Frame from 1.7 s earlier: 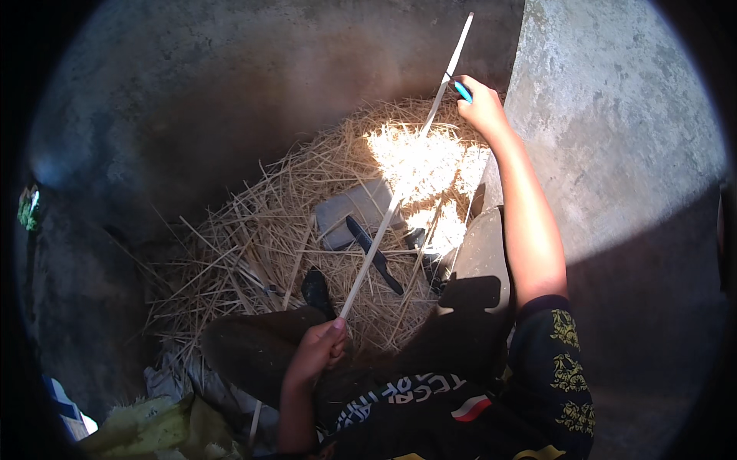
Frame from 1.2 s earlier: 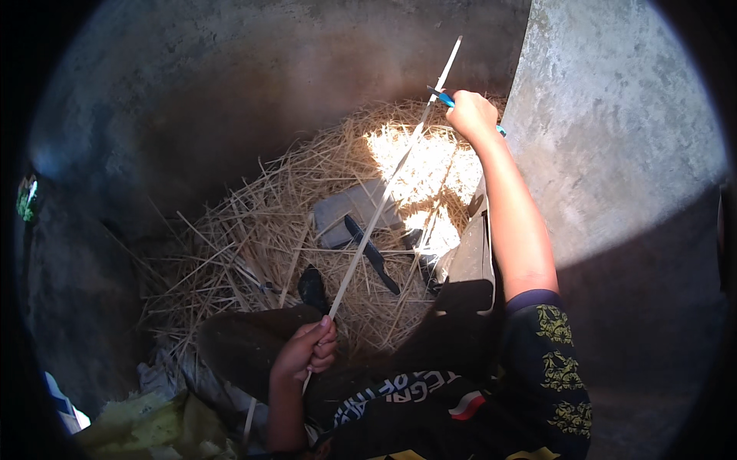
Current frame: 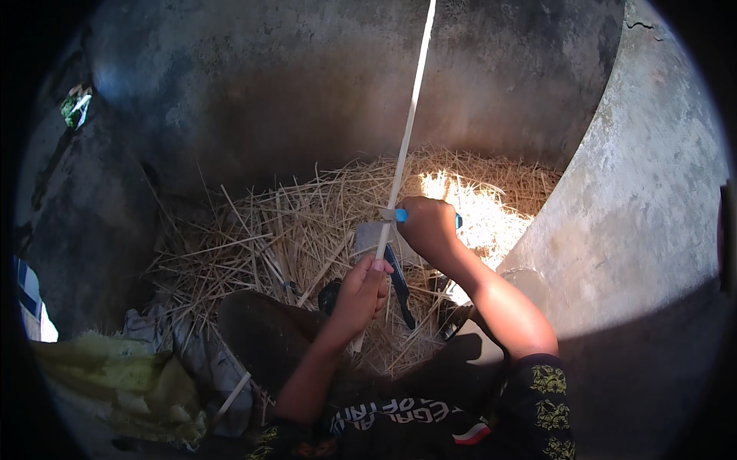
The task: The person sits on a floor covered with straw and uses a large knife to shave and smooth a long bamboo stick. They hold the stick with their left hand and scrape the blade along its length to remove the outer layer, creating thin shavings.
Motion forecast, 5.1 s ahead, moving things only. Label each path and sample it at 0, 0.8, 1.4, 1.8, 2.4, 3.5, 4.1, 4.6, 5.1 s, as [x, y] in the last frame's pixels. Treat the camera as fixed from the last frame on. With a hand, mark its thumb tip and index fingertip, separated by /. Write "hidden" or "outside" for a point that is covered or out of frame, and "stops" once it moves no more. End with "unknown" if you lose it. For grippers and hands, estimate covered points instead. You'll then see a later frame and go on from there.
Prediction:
long thin bamboo stick: [401, 164] [435, 186] [498, 235] [455, 237] [393, 199] [471, 242] [391, 198] [425, 216] [434, 228]
blue-handled utility knife: [419, 216] [478, 152] [548, 172] [513, 173] [455, 200] [529, 159] [410, 240] [464, 176] [504, 159]
left hand: [376, 263]/[386, 275] [392, 308]/[393, 324] [397, 368]/[392, 376] [355, 373]/[351, 386] [355, 318]/[360, 338] [358, 390]/[351, 409] [351, 317]/[355, 345] [364, 361]/[360, 386] [321, 379]/[318, 400]
right hand: [401, 216]/[405, 218] [470, 142]/[469, 147] [544, 164]/[542, 173] [504, 156]/[504, 162] [443, 188]/[450, 194] [517, 153]/[512, 159] [396, 234]/[402, 234] [458, 174]/[455, 173] [488, 156]/[490, 161]

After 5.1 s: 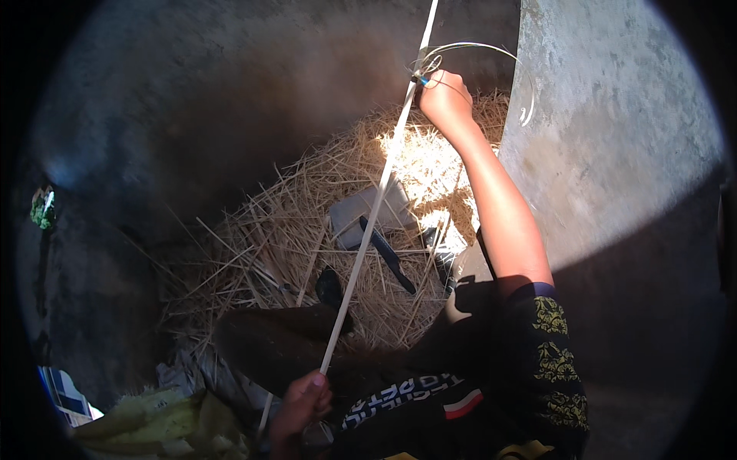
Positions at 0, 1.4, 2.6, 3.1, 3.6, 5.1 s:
long thin bamboo stick: [383, 186] [241, 213] [278, 253] [302, 274] [300, 276] [287, 175]
blue-handled utility knife: [438, 90] [353, 226] [349, 234] [348, 242] [355, 216] [347, 228]
left hand: [317, 373]/[322, 394] [317, 269]/[315, 275] [316, 266]/[313, 284] [318, 275]/[319, 279] [328, 294]/[325, 301] [329, 296]/[339, 309]
right hand: [419, 93]/[424, 98] [336, 222]/[338, 224] [339, 232]/[341, 234] [339, 242]/[342, 245] [339, 214]/[341, 216] [326, 209]/[334, 216]

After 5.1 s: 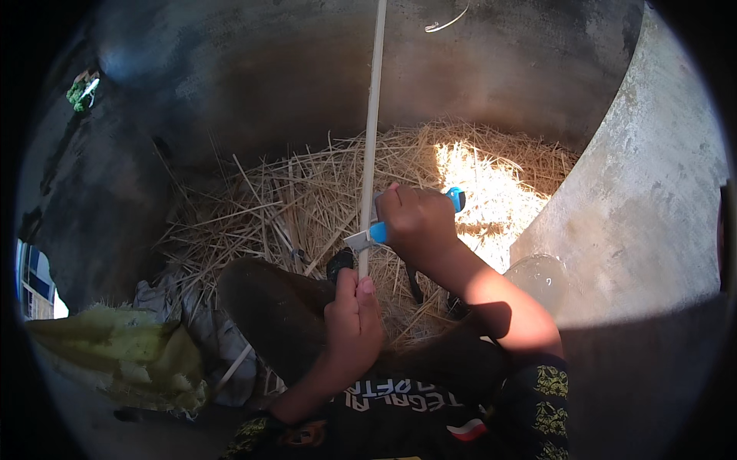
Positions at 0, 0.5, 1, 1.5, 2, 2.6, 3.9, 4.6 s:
long thin bamboo stick: [371, 149] [490, 203] [426, 136] [399, 121] [434, 153] [440, 174] [436, 195] [403, 157]
blue-handled utility knife: [405, 222] [542, 124] [455, 173] [407, 204] [459, 171] [478, 152] [499, 152] [422, 184]
left hand: [368, 280]/[370, 295] [388, 356]/[385, 360] [376, 273]/[379, 286] [373, 243]/[366, 249] [393, 272]/[386, 276] [392, 292]/[384, 295] [354, 325]/[350, 331] [345, 306]/[342, 312]
right hand: [393, 196]/[398, 206] [539, 127]/[537, 133] [444, 165]/[447, 169] [392, 200]/[397, 199] [452, 169]/[453, 173] [472, 142]/[471, 148] [494, 139]/[492, 146] [411, 186]/[412, 190]

